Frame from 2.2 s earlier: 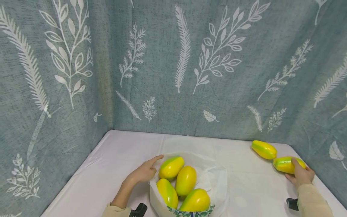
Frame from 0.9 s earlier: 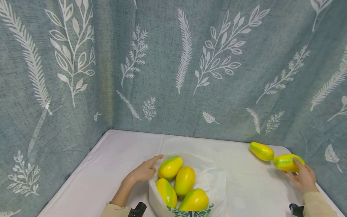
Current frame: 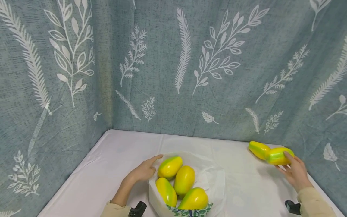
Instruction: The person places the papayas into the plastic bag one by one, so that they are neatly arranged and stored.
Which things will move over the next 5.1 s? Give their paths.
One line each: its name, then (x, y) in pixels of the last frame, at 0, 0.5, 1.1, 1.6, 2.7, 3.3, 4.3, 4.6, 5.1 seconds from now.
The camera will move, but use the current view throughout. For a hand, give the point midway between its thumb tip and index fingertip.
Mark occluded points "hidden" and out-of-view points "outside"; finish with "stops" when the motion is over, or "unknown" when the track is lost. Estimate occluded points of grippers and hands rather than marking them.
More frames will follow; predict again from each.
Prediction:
yellow-green papaya: (280, 156) (273, 153) (262, 152) (254, 154) (241, 156) (236, 158) (228, 157) (224, 158) (217, 159)
right hand: (277, 148) (270, 146) (258, 145) (249, 145) (240, 148) (236, 149) (225, 148) (222, 147) (214, 147)

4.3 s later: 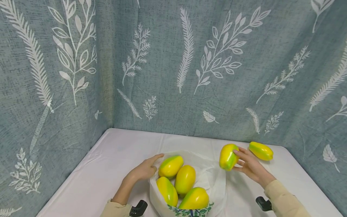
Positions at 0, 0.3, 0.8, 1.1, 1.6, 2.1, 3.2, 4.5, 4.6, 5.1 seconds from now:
yellow-green papaya: (229, 157) (225, 157) (218, 158) (214, 160) (208, 163) (206, 165) (202, 166) (200, 164) (199, 164) (196, 164)
right hand: (226, 147) (223, 147) (215, 147) (211, 148) (204, 151) (200, 153) (196, 155) (196, 155) (195, 155) (191, 155)

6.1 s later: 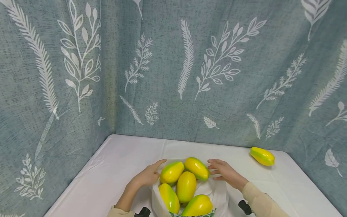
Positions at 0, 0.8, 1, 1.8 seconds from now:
right hand: (201, 160) (224, 152) (228, 153) (255, 160)

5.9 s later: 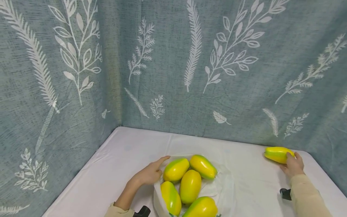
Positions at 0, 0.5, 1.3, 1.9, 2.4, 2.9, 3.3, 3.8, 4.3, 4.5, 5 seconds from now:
yellow-green papaya: (279, 155) (279, 155) (280, 153) (277, 154) (275, 153) (273, 157) (268, 158) (253, 161) (244, 167) (240, 167) (230, 172)
right hand: (283, 151) (282, 152) (284, 149) (279, 148) (277, 147) (273, 151) (267, 151) (253, 153) (244, 156) (241, 157) (230, 161)

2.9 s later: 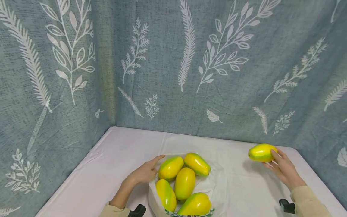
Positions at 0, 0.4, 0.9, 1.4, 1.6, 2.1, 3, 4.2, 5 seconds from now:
yellow-green papaya: (263, 153) (258, 154) (245, 157) (236, 163) (232, 164) (223, 168) (215, 175) (210, 187) (206, 192)
right hand: (263, 147) (257, 147) (244, 149) (236, 152) (233, 154) (223, 157) (215, 162) (204, 171) (200, 176)

